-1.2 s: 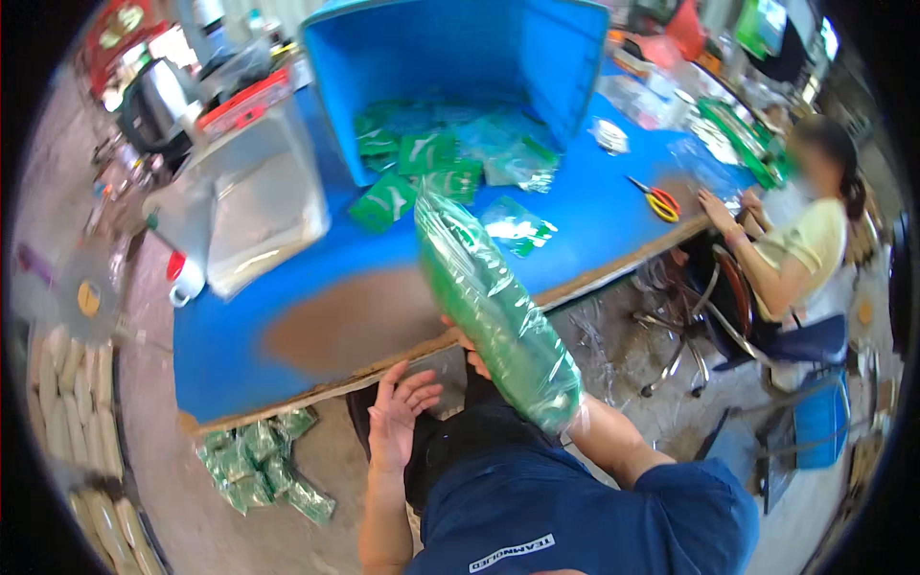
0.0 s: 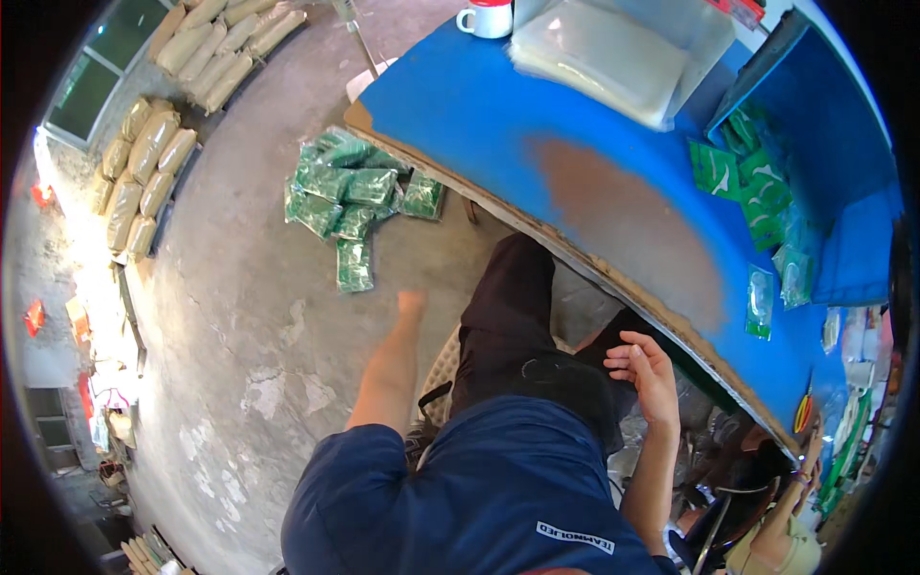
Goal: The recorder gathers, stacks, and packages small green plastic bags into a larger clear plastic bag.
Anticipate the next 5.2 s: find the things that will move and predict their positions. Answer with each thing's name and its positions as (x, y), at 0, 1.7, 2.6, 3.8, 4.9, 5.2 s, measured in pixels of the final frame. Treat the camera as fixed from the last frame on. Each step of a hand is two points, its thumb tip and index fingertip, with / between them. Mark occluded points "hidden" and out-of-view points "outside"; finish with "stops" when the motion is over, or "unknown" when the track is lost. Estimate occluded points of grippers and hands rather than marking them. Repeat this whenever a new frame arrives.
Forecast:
stack of small green bags: (714, 170) (724, 177) (713, 176) (702, 192) (689, 259) (711, 239)
left hand: (427, 288)/(416, 290) (700, 198)/(713, 168) (696, 183)/(690, 148) (676, 149)/(674, 142) (682, 247)/(695, 222) (690, 255)/(699, 237)
right hand: (632, 346)/(621, 334) (743, 256)/(743, 247) (766, 203)/(770, 197) (726, 187)/(733, 187) (694, 275)/(728, 248) (700, 260)/(723, 239)

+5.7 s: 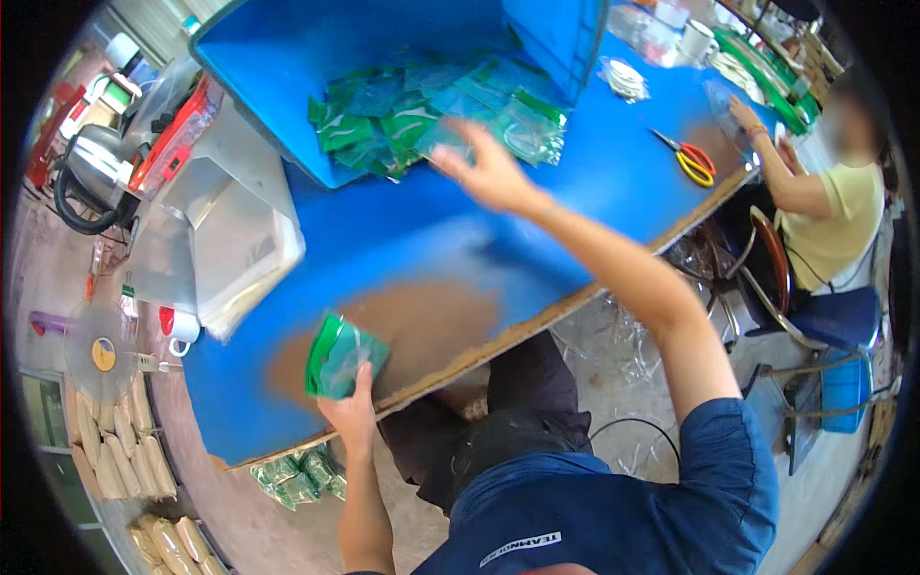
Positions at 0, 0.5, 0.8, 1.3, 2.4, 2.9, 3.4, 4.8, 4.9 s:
stack of small green bags: (345, 359) (358, 384) (353, 378) (344, 355) (377, 417) (380, 417) (353, 449) (361, 443) (363, 445)
loose heap of small green bags: (436, 115) (428, 136) (437, 162) (434, 198) (454, 193) stops
left hand: (367, 363)/(350, 350) (375, 379)/(354, 373) (371, 378)/(350, 369) (360, 356)/(345, 350) (388, 431)/(372, 416) (396, 434)/(383, 413) (374, 465)/(360, 440) (377, 467)/(368, 440) (378, 467)/(372, 438)
right hand: (430, 162)/(447, 122) (390, 110)/(425, 79) (386, 168)/(402, 114) (390, 207)/(406, 144) (373, 316)/(360, 285) (343, 343)/(335, 320) (389, 396)/(379, 378) (389, 401)/(370, 392) (375, 399)/(367, 390)

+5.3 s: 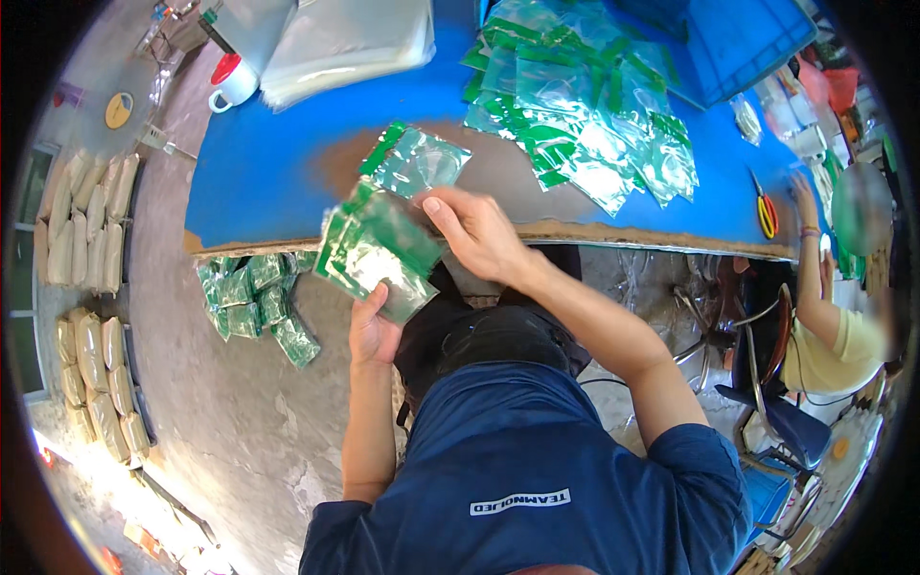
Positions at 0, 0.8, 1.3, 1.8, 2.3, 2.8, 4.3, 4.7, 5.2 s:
stack of small green bags: (377, 256) (410, 253) (434, 264) (458, 245) (382, 246) (424, 227) (335, 290) (366, 187) (464, 153)
left hand: (380, 287)/(379, 260) (415, 300)/(407, 259) (447, 315)/(437, 284) (455, 286)/(444, 254) (385, 294)/(367, 254) (432, 255)/(398, 215) (386, 274)/(393, 258) (372, 237)/(367, 210) (484, 190)/(454, 131)
right hand: (429, 207)/(423, 193) (495, 244)/(497, 195) (539, 217)/(547, 192) (521, 249)/(518, 229) (500, 233)/(509, 214) (498, 231)/(504, 204) (809, 471)/(882, 312) (482, 225)/(526, 115) (483, 192)/(504, 143)

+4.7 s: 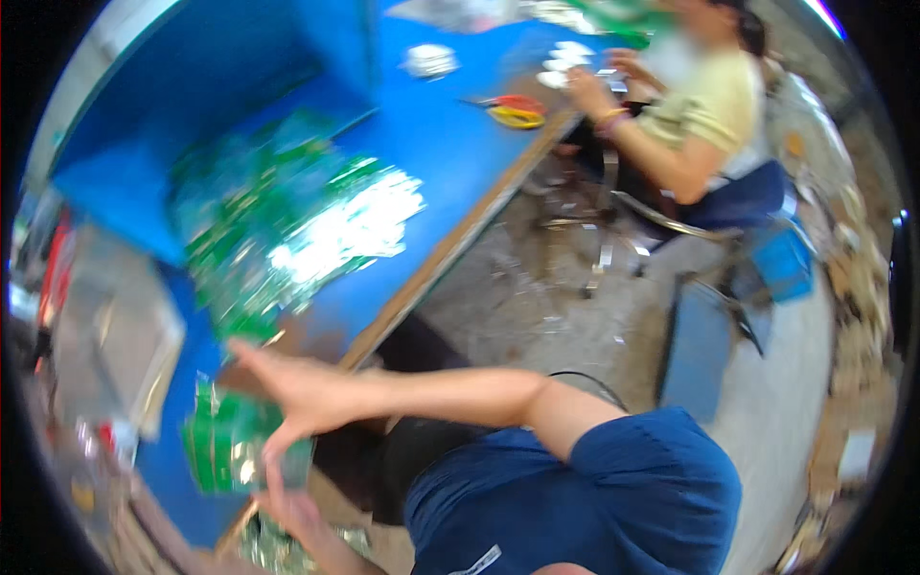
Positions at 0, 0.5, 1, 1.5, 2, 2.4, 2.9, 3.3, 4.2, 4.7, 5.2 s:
stack of small green bags: (241, 443) (248, 384) (251, 390) (256, 400) (252, 384) (263, 423) (293, 461) (300, 479) (304, 464) (300, 463) (298, 458)
left hand: (275, 470)/(260, 452) (280, 395)/(231, 375) (280, 397)/(249, 385) (285, 404)/(263, 389) (275, 389)/(253, 377) (278, 430)/(263, 417) (309, 475)/(296, 461) (325, 502)/(310, 478) (327, 491)/(315, 464) (324, 497)/(311, 473) (315, 483)/(306, 455)
right hand: (271, 458)/(232, 344) (284, 393)/(260, 348) (288, 398)/(258, 356) (296, 408)/(262, 368) (292, 269)/(282, 208) (279, 287)/(262, 236) (279, 410)/(256, 390) (277, 418)/(257, 374) (278, 408)/(260, 388) (275, 378)/(257, 368) (284, 414)/(287, 397)

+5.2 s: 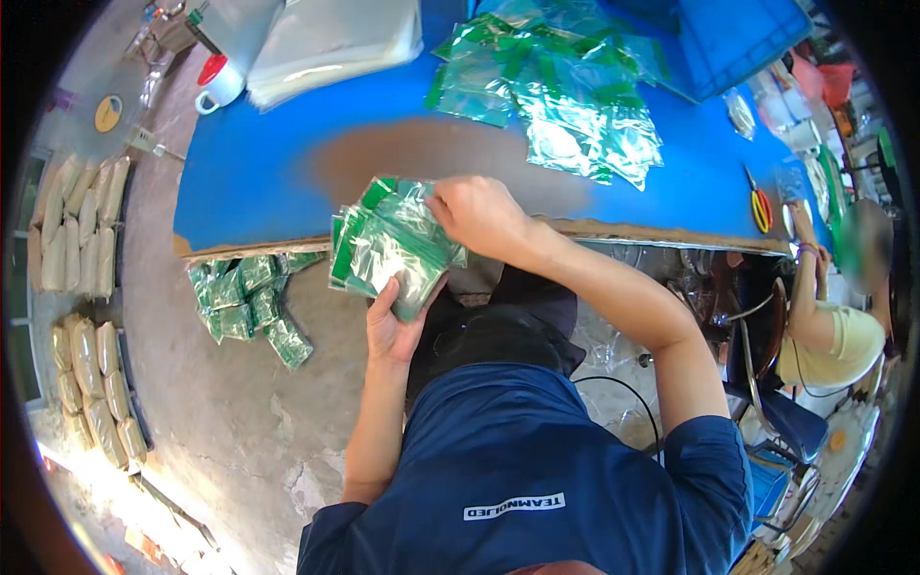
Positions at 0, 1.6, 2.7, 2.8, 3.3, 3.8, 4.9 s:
stack of small green bags: (394, 247) (362, 256) (439, 254) (439, 246) (448, 252) (412, 250) (441, 248)
left hand: (392, 282)/(397, 252) (362, 307)/(361, 274) (425, 299)/(433, 262) (419, 296)/(434, 261) (428, 293)/(441, 261) (394, 296)/(404, 267) (424, 298)/(432, 264)
right hand: (434, 203)/(450, 194) (457, 241)/(443, 208) (608, 168)/(628, 142) (584, 197)/(599, 166) (582, 214)/(601, 182) (499, 207)/(514, 186) (561, 136)/(576, 109)

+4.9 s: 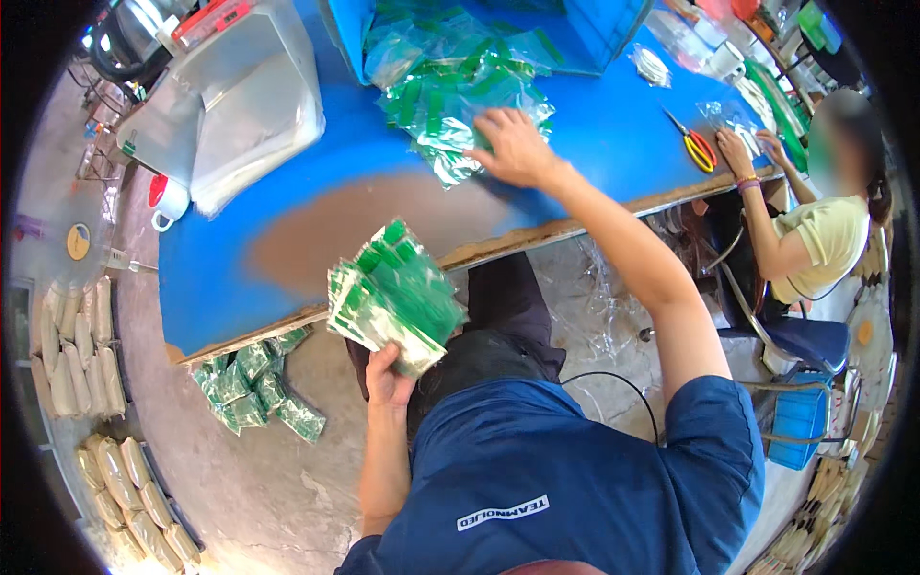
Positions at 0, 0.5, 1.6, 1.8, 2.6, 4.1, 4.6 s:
stack of small green bags: (394, 295) (384, 287) (387, 290) (380, 301) (339, 205) (360, 208) (333, 231)
left hand: (390, 345)/(392, 312) (379, 338)/(382, 311) (377, 341)/(385, 310) (369, 357)/(376, 318) (374, 280)/(349, 228) (373, 246)/(341, 204) (355, 249)/(326, 218)
right hand: (471, 156)/(479, 124) (442, 168)/(444, 137) (492, 116)/(506, 94) (476, 176)/(480, 143) (381, 266)/(390, 134) (371, 238)/(368, 165) (318, 223)/(318, 203)

